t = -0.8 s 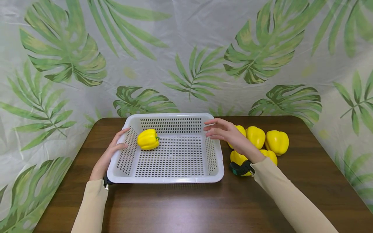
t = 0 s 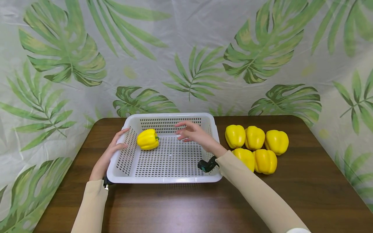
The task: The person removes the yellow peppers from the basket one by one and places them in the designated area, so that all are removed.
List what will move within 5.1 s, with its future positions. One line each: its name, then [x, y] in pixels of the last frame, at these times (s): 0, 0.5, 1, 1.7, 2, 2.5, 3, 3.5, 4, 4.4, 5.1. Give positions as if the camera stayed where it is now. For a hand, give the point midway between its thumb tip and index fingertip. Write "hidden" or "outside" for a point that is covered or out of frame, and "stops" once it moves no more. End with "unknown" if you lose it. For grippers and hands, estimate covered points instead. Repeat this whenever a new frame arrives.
yellow bell pepper: [147, 140] [147, 140] [147, 140] [147, 140] [146, 140] [145, 140] [147, 141] [151, 145] [154, 142] [157, 139] [171, 137]
right hand: [180, 129] [169, 134] [161, 137] [153, 140] [152, 139] [151, 139] [151, 139] [152, 140] [156, 135] [161, 132] [174, 129]

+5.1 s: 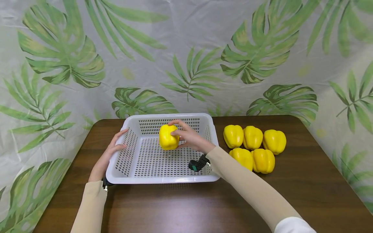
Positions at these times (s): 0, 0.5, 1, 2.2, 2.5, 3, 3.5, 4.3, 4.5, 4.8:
yellow bell pepper: [169, 137] [177, 136] [188, 135] [211, 133] [217, 134] [227, 137] [239, 139] [257, 144] [261, 145] [267, 147]
right hand: [173, 129] [181, 128] [192, 126] [216, 124] [222, 125] [233, 127] [245, 130] [264, 135] [268, 137] [274, 140]

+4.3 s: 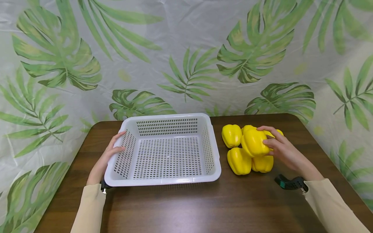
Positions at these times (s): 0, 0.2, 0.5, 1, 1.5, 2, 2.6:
yellow bell pepper: [255, 143] [259, 144] [265, 146] [277, 150] [285, 152] [288, 159] [283, 161]
right hand: [261, 134] [266, 136] [272, 139] [284, 142] [293, 144] [293, 151] [286, 153]

